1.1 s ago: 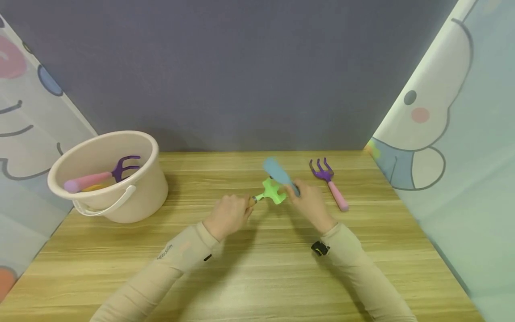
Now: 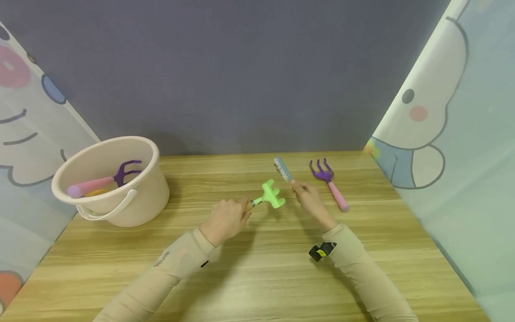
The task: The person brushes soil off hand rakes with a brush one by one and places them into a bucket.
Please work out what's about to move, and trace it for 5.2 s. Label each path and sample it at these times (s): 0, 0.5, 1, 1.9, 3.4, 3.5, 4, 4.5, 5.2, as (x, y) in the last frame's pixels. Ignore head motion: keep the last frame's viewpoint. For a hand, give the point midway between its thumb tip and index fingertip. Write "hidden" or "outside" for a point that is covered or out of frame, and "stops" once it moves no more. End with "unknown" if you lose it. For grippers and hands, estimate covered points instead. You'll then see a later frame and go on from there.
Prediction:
green hand rake with wooden handle: (261, 199) (255, 194) (253, 189) (253, 194) (250, 193) (251, 194) (251, 188) (248, 193) (257, 199)
blue scrub brush: (288, 177) (297, 174) (300, 173) (267, 191) (269, 192) (268, 193) (263, 198) (261, 195) (260, 192)
right hand: (293, 189) (303, 187) (305, 187) (274, 204) (274, 206) (275, 208) (266, 212) (263, 209) (261, 204)

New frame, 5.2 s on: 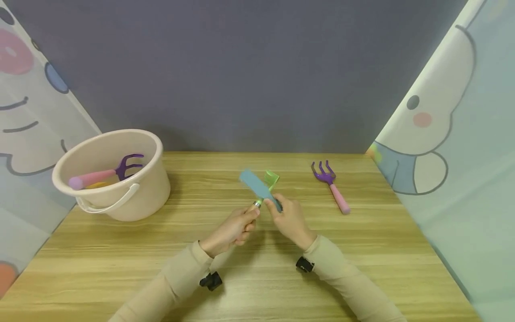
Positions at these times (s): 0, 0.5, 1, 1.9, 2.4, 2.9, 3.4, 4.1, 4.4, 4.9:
green hand rake with wooden handle: (262, 199) (254, 193) (244, 185) (231, 185) (238, 191) stops
blue scrub brush: (264, 191) (273, 191) (295, 181) (299, 181) (269, 181) (265, 188) (263, 189) (270, 179) (269, 183) (264, 186)
left hand: (256, 220) (248, 215) (242, 209) (228, 214) (231, 220) (232, 221) (234, 219) (234, 217) (235, 218) (239, 220)
right hand: (265, 204) (275, 207) (298, 198) (302, 196) (277, 201) (266, 202) (266, 208) (275, 199) (269, 200) (264, 200)

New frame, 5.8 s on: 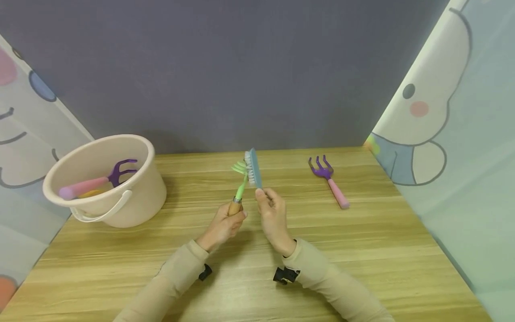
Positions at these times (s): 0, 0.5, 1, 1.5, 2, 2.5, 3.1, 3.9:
green hand rake with wooden handle: (241, 191) (241, 193) (241, 192) (239, 192) (236, 191) (238, 193) (232, 200) (177, 169)
blue scrub brush: (257, 180) (258, 177) (261, 176) (261, 180) (265, 179) (277, 172) (289, 173) (292, 178)
left hand: (241, 220) (239, 220) (238, 219) (235, 221) (232, 218) (231, 222) (225, 226) (168, 199)
right hand: (254, 196) (258, 196) (263, 196) (264, 200) (269, 199) (281, 191) (293, 191) (297, 194)

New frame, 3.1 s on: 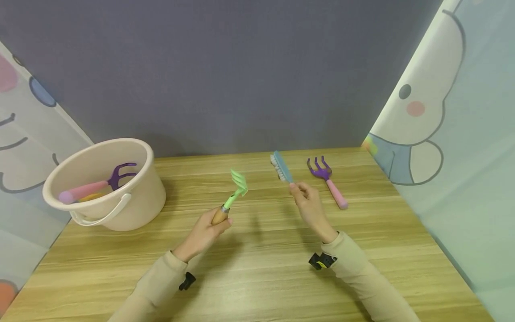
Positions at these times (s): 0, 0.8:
green hand rake with wooden handle: (230, 201) (175, 171)
left hand: (224, 228) (166, 201)

